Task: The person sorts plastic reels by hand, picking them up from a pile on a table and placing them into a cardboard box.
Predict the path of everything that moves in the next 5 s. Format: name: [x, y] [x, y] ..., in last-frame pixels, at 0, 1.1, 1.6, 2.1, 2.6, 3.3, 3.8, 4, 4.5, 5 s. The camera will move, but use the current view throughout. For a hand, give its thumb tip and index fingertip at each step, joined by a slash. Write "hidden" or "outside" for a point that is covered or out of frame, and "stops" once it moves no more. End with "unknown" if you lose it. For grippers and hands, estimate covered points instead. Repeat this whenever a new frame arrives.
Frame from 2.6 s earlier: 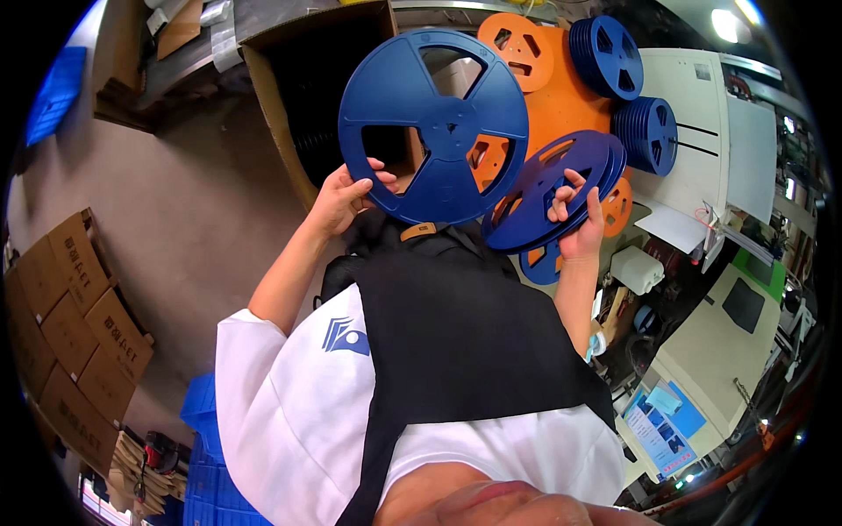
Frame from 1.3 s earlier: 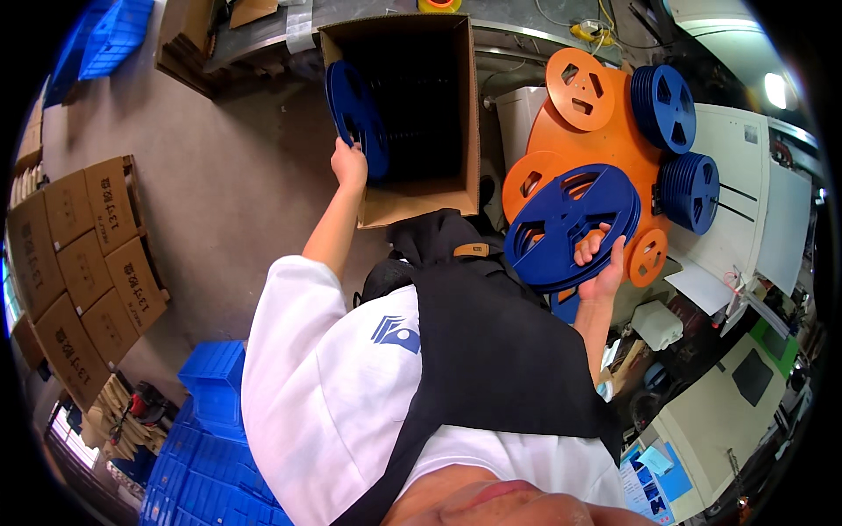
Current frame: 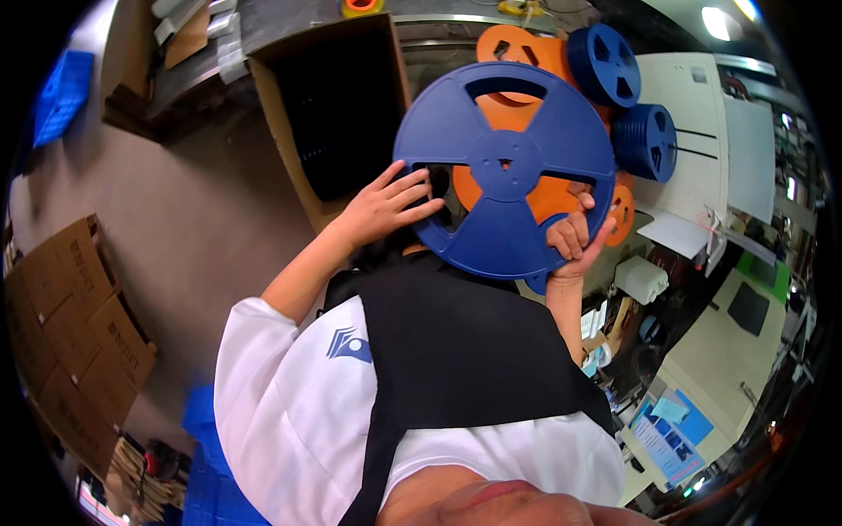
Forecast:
blue plastic reel: [505, 166] [442, 130] [421, 123] [303, 149] [297, 134] hidden hidden hidden hidden hidden
blue plastic reel: hidden [547, 184] [536, 197] [530, 196] [521, 203] [520, 152] [502, 156] [500, 163] [455, 136] [429, 136]
left hand: [410, 212]/[440, 205] [366, 200]/[373, 179] [359, 194]/[363, 175] [314, 182]/[309, 172] [306, 158]/[302, 153] [383, 171]/[376, 134] [401, 190]/[421, 179] [392, 187]/[408, 175] [374, 194]/[382, 180] [359, 198]/[365, 183]
right hand: [617, 221]/[590, 201] [613, 212]/[578, 181] [584, 186]/[552, 180] [569, 192]/[544, 192] [567, 204]/[540, 202] [616, 219]/[590, 203] [608, 210]/[581, 200] [620, 210]/[582, 176] [631, 225]/[610, 196] [610, 209]/[590, 190]

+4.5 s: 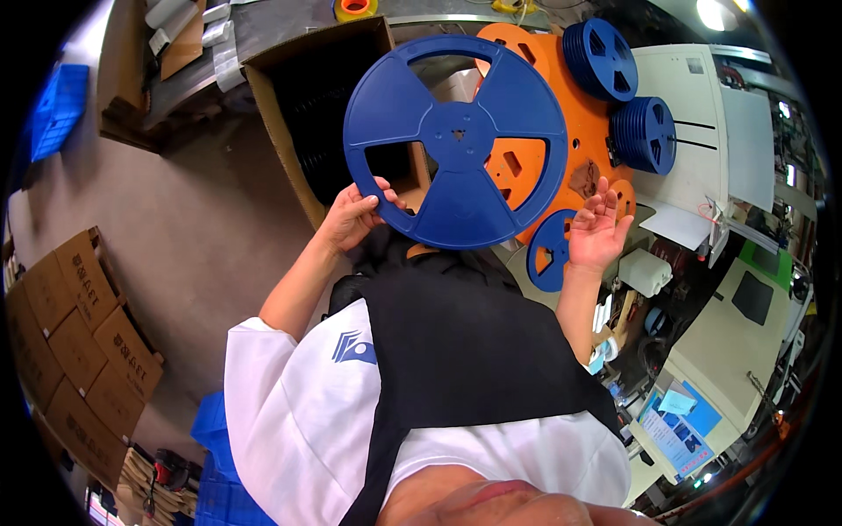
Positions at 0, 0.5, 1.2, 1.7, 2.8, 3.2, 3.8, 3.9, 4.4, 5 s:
blue plastic reel: [458, 137] [431, 138] [299, 158] [292, 137] hidden hidden hidden hidden hidden hidden
stack of blue plastic reels: [597, 59] [597, 59] [597, 59] [597, 59] [597, 59] [597, 59] [589, 70] [592, 71] [561, 91] [456, 174]
blue plastic reel: [610, 58] [610, 58] [610, 58] [610, 58] [610, 58] [610, 58] [600, 65] [603, 68] [553, 79] [440, 166]
left hand: [379, 198]/[386, 184] [364, 203]/[369, 188] [305, 189]/[303, 185] [300, 158]/[294, 157] [321, 224]/[312, 219] [376, 239]/[370, 231] [376, 259]/[369, 252] [370, 249]/[363, 244] [363, 178]/[353, 163] [436, 180]/[425, 128]
right hand: [635, 220]/[614, 192] [613, 205]/[593, 187] [595, 211]/[578, 197] unknown

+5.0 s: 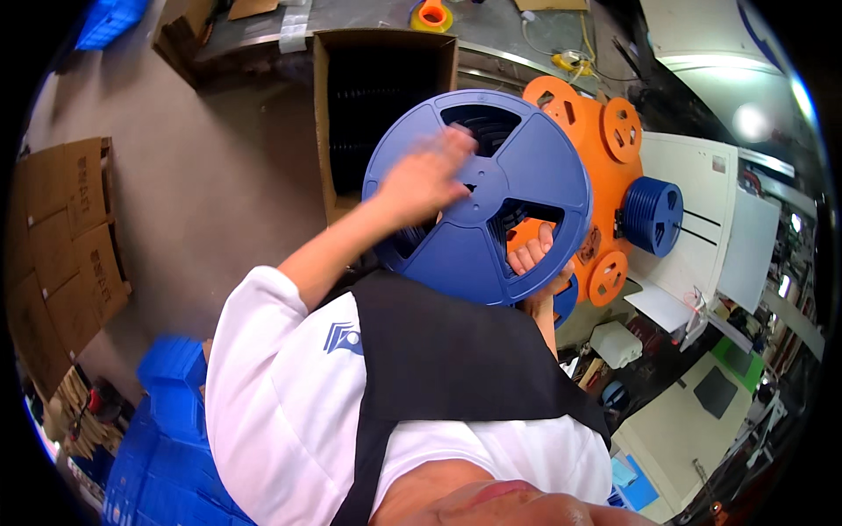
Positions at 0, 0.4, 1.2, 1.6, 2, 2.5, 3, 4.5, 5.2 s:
stack of blue plastic reels: [482, 201] [493, 201] [535, 218] [521, 211] [518, 213] [522, 217] [527, 221] [535, 222] [528, 218]
blue plastic reel: [474, 189] [479, 184] [417, 128] [411, 132] [369, 143] [333, 130] [334, 122] hidden hidden
blue plastic reel: hidden hidden [523, 212] [508, 205] [506, 203] [512, 207] [517, 211] [465, 139] [418, 127]
left hand: [461, 201]/[467, 152] [432, 211]/[446, 168] [341, 184]/[350, 174] [332, 188]/[342, 178] [341, 181]/[345, 174] [332, 149]/[327, 150] [339, 135]/[321, 127] [388, 204]/[399, 195] [363, 193]/[364, 178]
right hand: [563, 261]/[548, 250] [579, 249]/[561, 238] [583, 226]/[565, 223] [573, 230]/[555, 228] [565, 230]/[549, 227] [566, 238]/[551, 233] [568, 246]/[553, 240] [594, 242]/[565, 226] [579, 242]/[557, 234]

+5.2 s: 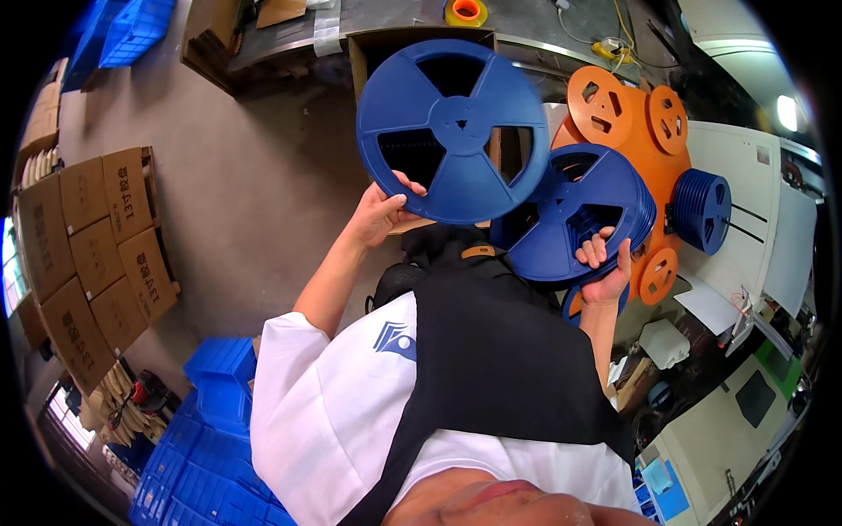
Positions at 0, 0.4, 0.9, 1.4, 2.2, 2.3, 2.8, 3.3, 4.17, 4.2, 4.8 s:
stack of blue plastic reels: [576, 216] [576, 221] [580, 228] [581, 222] [566, 210] [566, 215] [593, 242] [586, 234] stops
blue plastic reel: [458, 126] [383, 139] [369, 121] hidden hidden hidden hidden hidden hidden hidden hidden
blue plastic reel: [566, 208] [567, 212] [571, 217] [574, 212] [560, 195] [561, 195] [515, 161] [495, 158] [368, 119] [367, 118] [360, 118]
left hand: [407, 197]/[407, 182] [400, 187]/[395, 174] [384, 154]/[377, 147] [388, 175]/[378, 154] [459, 219]/[481, 214] [460, 217]/[479, 210] [426, 210]/[432, 196] [423, 208]/[426, 196] [378, 148]/[369, 146] [377, 146]/[369, 145] [362, 134]/[351, 132]
right hand: [629, 240]/[607, 232] [628, 245]/[607, 236] [631, 257]/[610, 247] [630, 256]/[611, 247] [649, 272]/[628, 266] [652, 268]/[628, 258] [642, 263]/[620, 252] [637, 258]/[616, 249] [635, 265]/[615, 256] stops

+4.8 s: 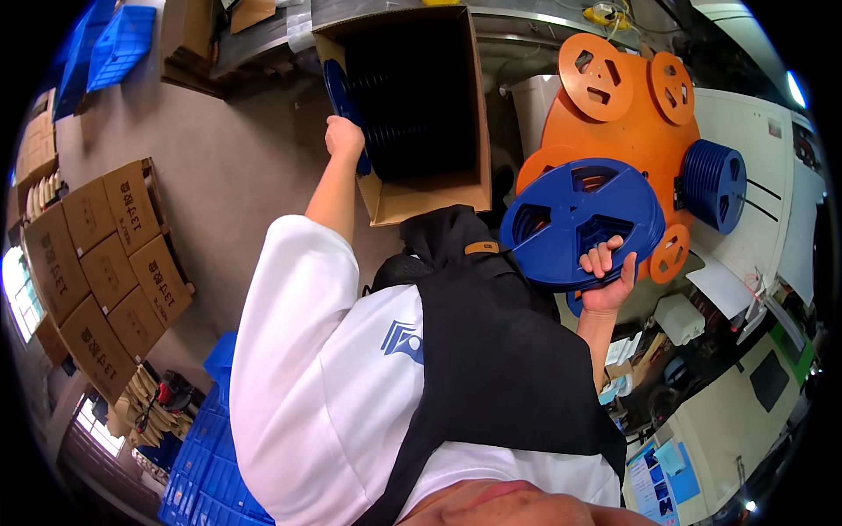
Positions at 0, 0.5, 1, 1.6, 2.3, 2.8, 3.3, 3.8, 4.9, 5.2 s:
stack of blue plastic reels: [583, 224] [585, 227] [577, 184] [614, 191] [569, 188] [557, 183] stops
blue plastic reel: [578, 214] [579, 216] [573, 171] [548, 170] [426, 170] [420, 165] [408, 151] [450, 102] [392, 113] hidden
left hand: [348, 127]/[337, 126] [357, 137]/[336, 127] [459, 202]/[486, 181] [446, 196]/[460, 188] [372, 241]/[375, 224] [374, 238]/[374, 222] [345, 144]/[366, 139] [387, 113]/[359, 112] [417, 112]/[391, 106] [438, 176]/[434, 150]
right hand: [635, 256]/[615, 245] [635, 257]/[615, 246] [672, 262]/[644, 245] [667, 242]/[627, 203] [514, 211]/[527, 200] [528, 208]/[549, 185] [472, 196]/[469, 184] [539, 114]/[502, 134] [385, 97]/[385, 104] [468, 139]/[482, 110]

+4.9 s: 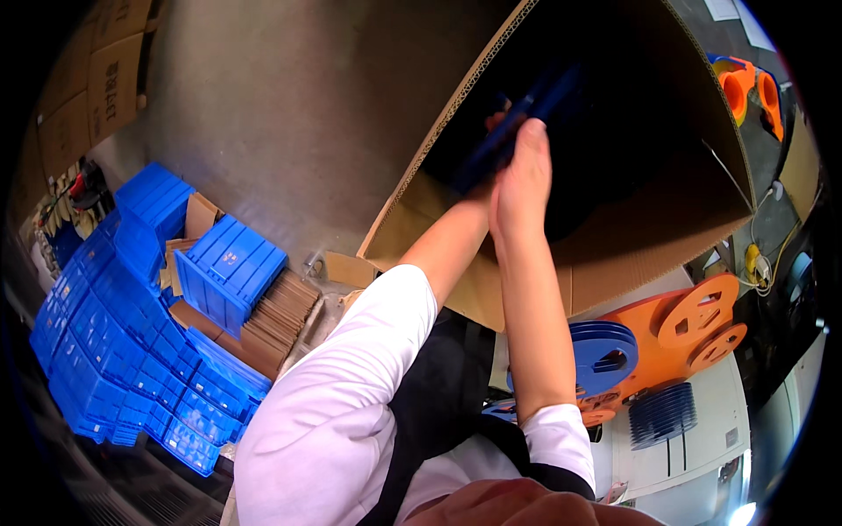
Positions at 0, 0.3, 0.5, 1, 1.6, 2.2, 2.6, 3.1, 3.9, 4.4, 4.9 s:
open cardboard box: [572, 151] [572, 151] [572, 151] [521, 171] [485, 180] [477, 163] stops
left hand: [535, 143]/[517, 106] [488, 244]/[513, 221] [412, 197]/[398, 154] [388, 159]/[393, 132] [376, 178]/[375, 154] [343, 181]/[347, 163] [326, 178]/[330, 167] [321, 183]/[324, 174] stops
right hand: [548, 133]/[525, 121] [562, 258]/[607, 247] [557, 277]/[596, 280] [545, 251]/[555, 251] [534, 256]/[546, 252] [502, 257]/[532, 251] [537, 207]/[548, 190] [542, 187]/[551, 180] [534, 178]/[535, 165] [529, 166]/[530, 156] [520, 155]/[522, 151]

